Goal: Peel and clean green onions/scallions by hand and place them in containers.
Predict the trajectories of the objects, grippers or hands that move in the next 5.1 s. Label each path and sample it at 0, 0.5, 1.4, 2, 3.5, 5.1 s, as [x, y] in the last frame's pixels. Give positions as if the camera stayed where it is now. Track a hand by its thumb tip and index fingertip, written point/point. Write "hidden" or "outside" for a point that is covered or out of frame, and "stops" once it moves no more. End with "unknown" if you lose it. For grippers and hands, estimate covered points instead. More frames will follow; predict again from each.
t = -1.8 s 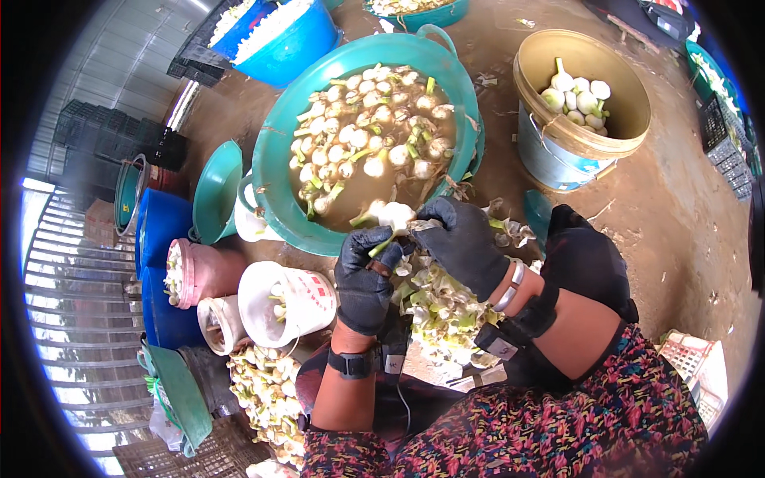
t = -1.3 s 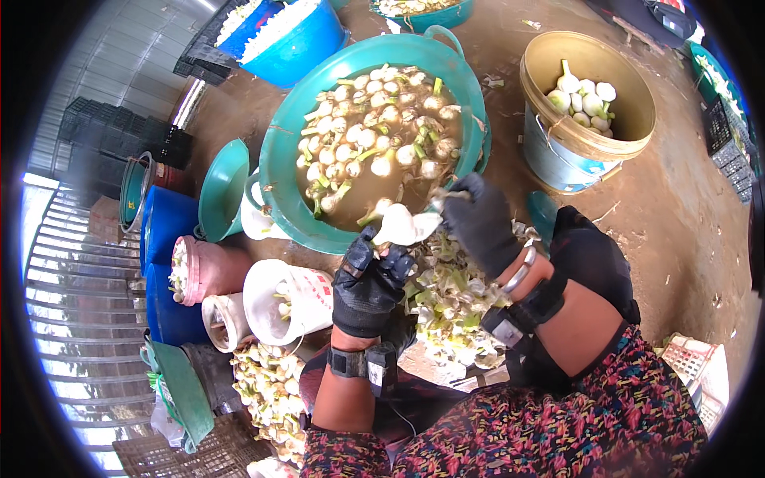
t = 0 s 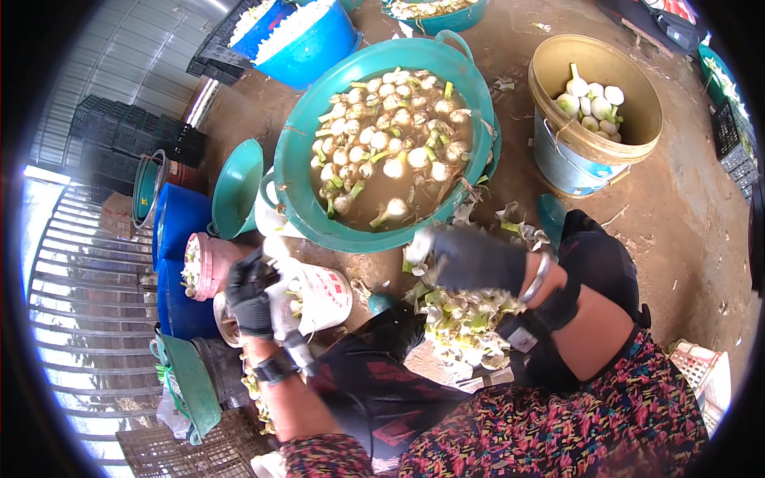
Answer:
white bulb with green stem: [396, 209] [396, 209] [409, 232] [418, 255] [412, 247] hidden
left hand: [259, 263]/[263, 256] [386, 231]/[385, 200] [391, 230]/[393, 221] [404, 251]/[403, 236] [400, 238]/[400, 226] [404, 187]/[402, 173]
right hand: [430, 269]/[427, 260] [443, 283]/[421, 256] [421, 249]/[414, 214] [430, 229]/[412, 244] [434, 244]/[430, 234] [479, 166]/[475, 151]

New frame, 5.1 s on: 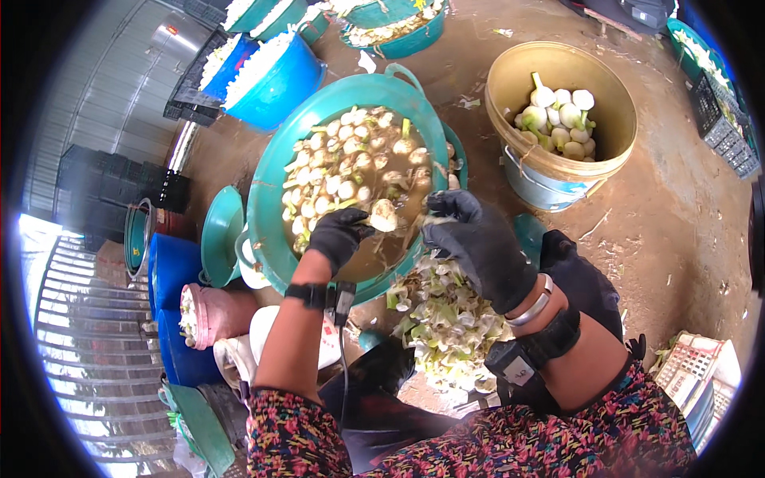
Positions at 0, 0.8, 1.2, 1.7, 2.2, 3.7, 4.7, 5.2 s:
white bulb with green stem: [382, 216] [381, 282] [394, 300] [387, 284] [387, 281] [390, 278] [381, 297] [365, 294]
left hand: [372, 234]/[369, 218] [368, 303]/[369, 292] [376, 299]/[378, 285] [371, 301]/[374, 287] [370, 300]/[372, 280] [367, 305]/[370, 292] [365, 309]/[354, 287] [345, 300]/[350, 290]
right hand: [432, 223]/[429, 203] [388, 299]/[381, 262] [390, 289]/[384, 264] [387, 285]/[380, 270] [388, 289]/[381, 268] [403, 252]/[379, 274] [387, 319]/[377, 270] [404, 332]/[393, 320]

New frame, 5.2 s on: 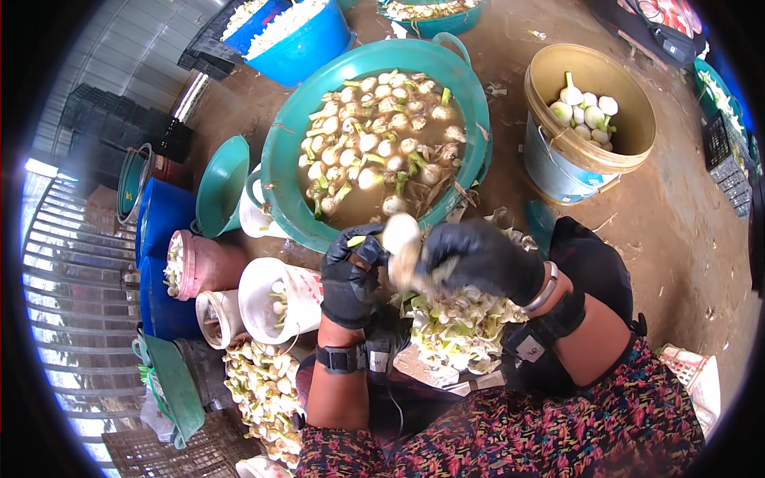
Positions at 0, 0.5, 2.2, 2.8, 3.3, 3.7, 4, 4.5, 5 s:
white bulb with green stem: [400, 233] [449, 201] hidden hidden hidden hidden hidden hidden hidden
white bulb with green stem: [393, 204] [393, 204] [413, 238] [425, 253] [352, 234] [431, 241] [585, 93] hidden hidden
left hand: [374, 240]/[379, 231] [396, 255]/[397, 234] [387, 240]/[390, 228] [411, 260]/[411, 232] [334, 235]/[334, 230] [368, 234]/[382, 227] [366, 211]/[367, 204] [388, 191]/[392, 182] [378, 229]/[382, 224]
right hand: [442, 275]/[430, 262] [466, 201]/[450, 185] [432, 230]/[410, 226] [433, 230]/[413, 232] [444, 306]/[436, 295] [450, 212]/[436, 217] [583, 118]/[559, 115] [497, 162]/[487, 155] [413, 245]/[411, 203]

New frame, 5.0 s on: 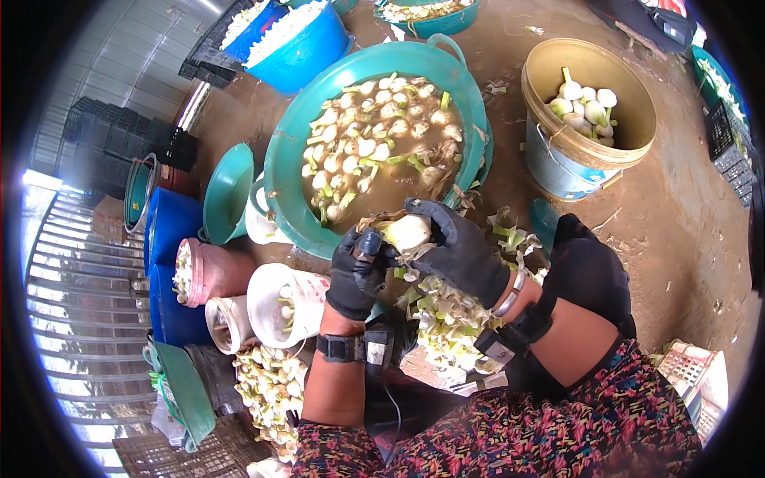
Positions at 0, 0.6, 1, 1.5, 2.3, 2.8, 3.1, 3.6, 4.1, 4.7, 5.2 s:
white bulb with green stem: [408, 232] [417, 233] [423, 238] [428, 245] [403, 236] [438, 246] [531, 115] hidden hidden hidden hidden
white bulb with green stem: hidden hidden hidden hidden hidden hidden hidden hidden [435, 180] [417, 230] [420, 229]
left hand: [379, 236]/[384, 230] [399, 248]/[395, 232] [398, 241]/[401, 232] [400, 266]/[402, 247] [384, 244]/[375, 228] [397, 246]/[398, 232] [396, 259]/[399, 243] [401, 185]/[398, 183] [404, 181]/[407, 182] [403, 240]/[400, 228] [392, 229]/[399, 219]
right hand: [413, 251]/[411, 209] [426, 236]/[418, 208] [437, 220]/[420, 222] [437, 212]/[412, 233] [430, 255]/[422, 218] [450, 260]/[437, 221] [553, 122]/[527, 115] [507, 149]/[497, 145] [458, 208]/[460, 173] [429, 246]/[420, 209] [429, 232]/[416, 212]

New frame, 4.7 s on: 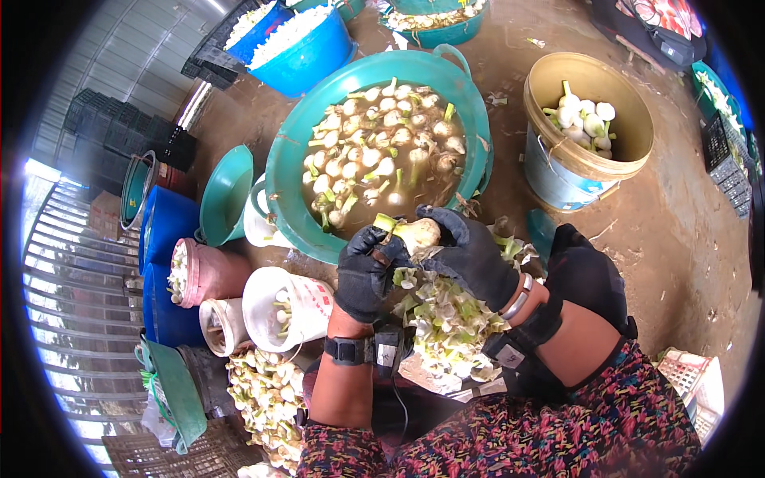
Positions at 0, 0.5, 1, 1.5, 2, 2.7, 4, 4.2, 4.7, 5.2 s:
white bulb with green stem: [418, 235] [422, 234] [423, 244] [432, 247] [431, 267] [424, 255] [552, 120] hidden hidden hidden
white bulb with green stem: [397, 198] [397, 198] [397, 198] [397, 198] [397, 198] [397, 198] [397, 198] [397, 198] [408, 196] [406, 248]
left hand: [405, 245]/[402, 233] [394, 234]/[400, 224] [402, 241]/[406, 233] [405, 259]/[397, 239] [405, 265]/[407, 250] [408, 268]/[401, 239] [368, 229]/[372, 211] [388, 212]/[400, 191] [371, 218]/[382, 207] [395, 251]/[390, 238]
right hand: [430, 252]/[421, 215] [431, 238]/[418, 218] [435, 234]/[420, 231] [439, 220]/[417, 237] [436, 235]/[418, 253] [436, 217]/[411, 240] [558, 130]/[539, 134] [512, 174]/[497, 175] [459, 200]/[457, 186] [414, 267]/[410, 218]

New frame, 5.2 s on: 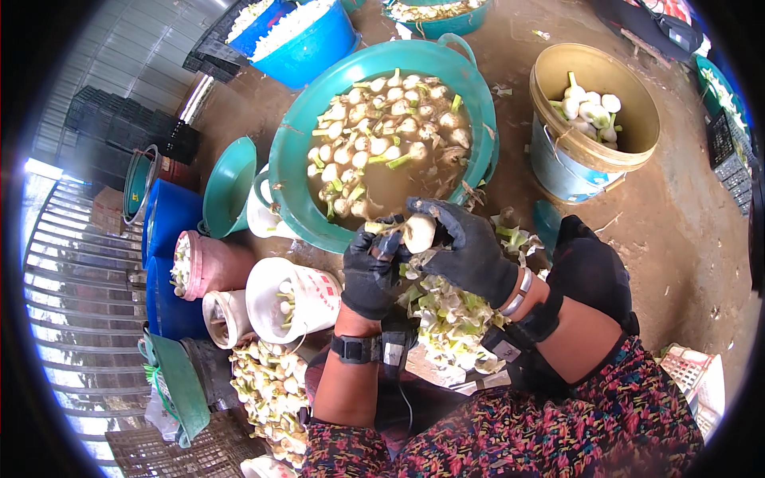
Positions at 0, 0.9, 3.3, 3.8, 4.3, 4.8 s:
white bulb with green stem: [417, 151] [417, 151] [417, 163] [418, 234] [423, 230] [426, 229]
left hand: [403, 239]/[398, 225] [404, 239]/[410, 226] [382, 185]/[387, 175] [404, 237]/[401, 222] [398, 230]/[406, 223] [412, 240]/[413, 224]
right hand: [422, 255]/[418, 205] [435, 229]/[422, 222] [467, 194]/[466, 165] [428, 254]/[423, 206] [433, 246]/[427, 206] [433, 239]/[425, 213]

